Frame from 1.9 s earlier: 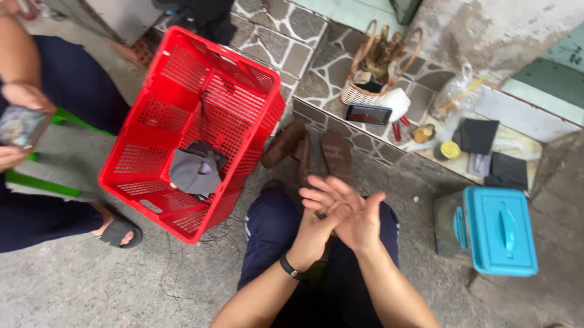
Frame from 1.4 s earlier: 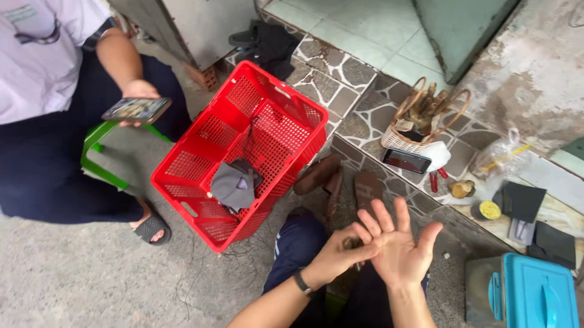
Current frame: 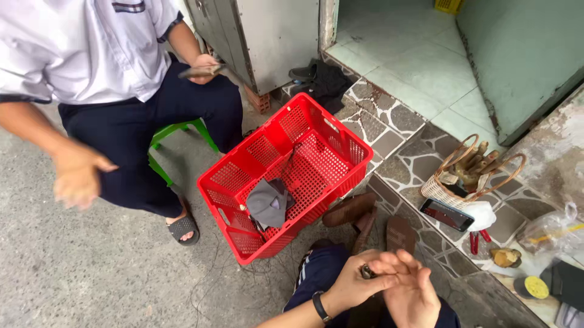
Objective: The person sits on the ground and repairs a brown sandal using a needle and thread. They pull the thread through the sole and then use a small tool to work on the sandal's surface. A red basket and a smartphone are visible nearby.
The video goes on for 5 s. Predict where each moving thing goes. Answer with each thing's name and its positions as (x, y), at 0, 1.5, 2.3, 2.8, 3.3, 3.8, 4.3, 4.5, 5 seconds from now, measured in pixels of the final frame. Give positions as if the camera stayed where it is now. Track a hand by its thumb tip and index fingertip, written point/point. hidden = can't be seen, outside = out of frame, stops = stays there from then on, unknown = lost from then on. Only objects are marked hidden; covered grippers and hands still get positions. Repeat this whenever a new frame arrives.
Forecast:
small dark brown folded piece (sandpaper-like): (367, 271) (385, 271) (381, 264) (376, 269) (372, 267) (378, 267) (380, 267) (379, 268) (376, 265)
left hand: (399, 283)/(399, 270) (385, 265)/(387, 241) (381, 269)/(384, 254) (381, 273)/(384, 259) (381, 271)/(378, 267) (374, 271)/(384, 262) (374, 275)/(387, 260) (380, 279)/(387, 261) (375, 271)/(379, 261)
right hand: (428, 275)/(399, 258) (378, 284)/(390, 263) (382, 289)/(395, 260) (384, 287)/(389, 264) (384, 282)/(387, 270) (387, 282)/(389, 265) (386, 284)/(388, 267) stops

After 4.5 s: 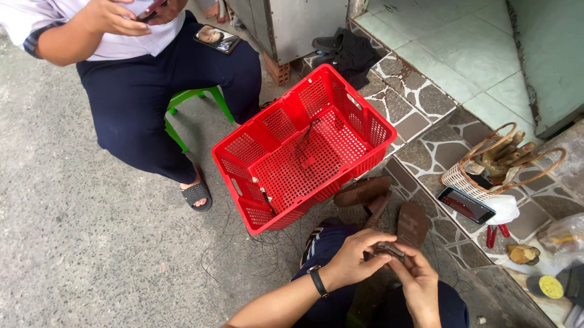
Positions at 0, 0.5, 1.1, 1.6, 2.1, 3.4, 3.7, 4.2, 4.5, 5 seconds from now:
left hand: (389, 261)/(397, 244) (384, 253)/(389, 243) (382, 255)/(390, 239) (381, 255)/(391, 243) (385, 259)/(395, 248) (376, 247)/(377, 245) (375, 247)/(386, 236) (376, 247)/(383, 245) (374, 246)/(381, 242) (379, 251)/(389, 248)
right hand: (393, 265)/(396, 251) (389, 267)/(394, 251) (383, 267)/(390, 245) (385, 265)/(392, 252) (389, 265)/(392, 259) (382, 269)/(391, 255) (383, 270)/(391, 257) (395, 264)/(394, 253) (389, 273)/(391, 257) (400, 262)/(408, 253)

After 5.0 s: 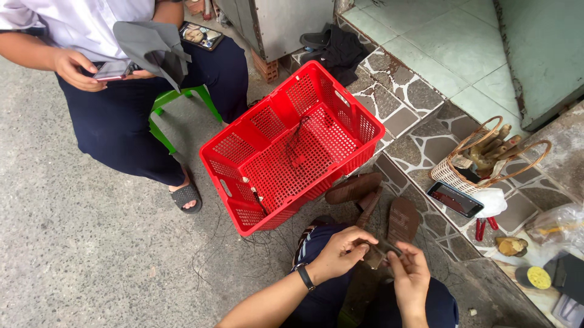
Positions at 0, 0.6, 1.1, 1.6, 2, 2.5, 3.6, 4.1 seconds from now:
left hand: (368, 251)/(378, 248) (375, 256)/(379, 249) (374, 256)/(375, 247) (372, 254)/(373, 243) (378, 259)/(380, 249) (378, 257)/(378, 252) (378, 259)/(378, 256) (380, 266)/(376, 259)
right hand: (391, 259)/(398, 250) (392, 262)/(387, 254) (395, 262)/(390, 254) (376, 266)/(381, 247) (379, 267)/(386, 248) (386, 261)/(380, 250) (385, 264)/(384, 253) (388, 265)/(388, 253)

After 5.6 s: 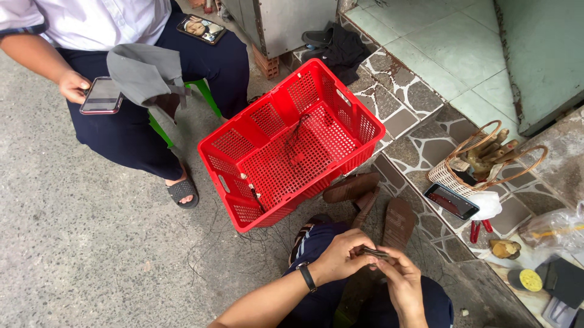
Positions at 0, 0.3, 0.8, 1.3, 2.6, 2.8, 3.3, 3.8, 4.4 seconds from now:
small dark brown folded piece (sandpaper-like): (375, 253) (377, 253) (374, 254) (375, 253) (378, 257) (378, 257) (464, 294) (450, 285) (500, 229)
left hand: (376, 263)/(374, 256) (372, 258)/(381, 252) (369, 256)/(376, 252) (369, 254)/(376, 250) (376, 260)/(374, 254) (378, 264)/(380, 255) (363, 270)/(368, 246) (364, 272)/(369, 252) (371, 265)/(373, 249)
right hand: (378, 267)/(379, 252) (382, 266)/(384, 254) (381, 267)/(379, 251) (375, 270)/(379, 249) (377, 269)/(380, 255) (383, 271)/(385, 261) (480, 309)/(483, 309) (454, 284)/(461, 287) (454, 272)/(466, 279)

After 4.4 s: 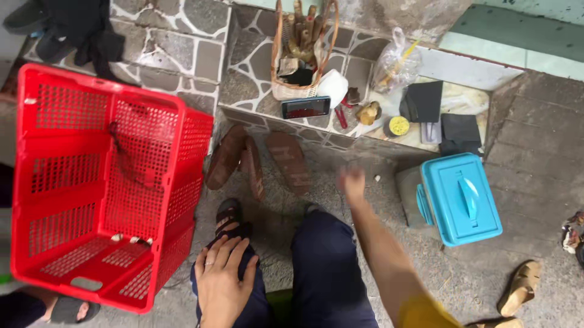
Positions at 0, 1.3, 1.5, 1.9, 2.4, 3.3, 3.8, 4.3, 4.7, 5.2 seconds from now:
left hand: (255, 263)/(247, 245) (250, 270)/(242, 258) (250, 272)/(241, 261) (249, 273)/(242, 259) (250, 270)/(242, 258) stops
right hand: (340, 170)/(351, 168) (276, 237)/(268, 227) (254, 247)/(244, 234) outside outside outside/(265, 297) (314, 325)/(270, 280) (327, 314)/(284, 264) outside/(268, 294) outside/(270, 287)

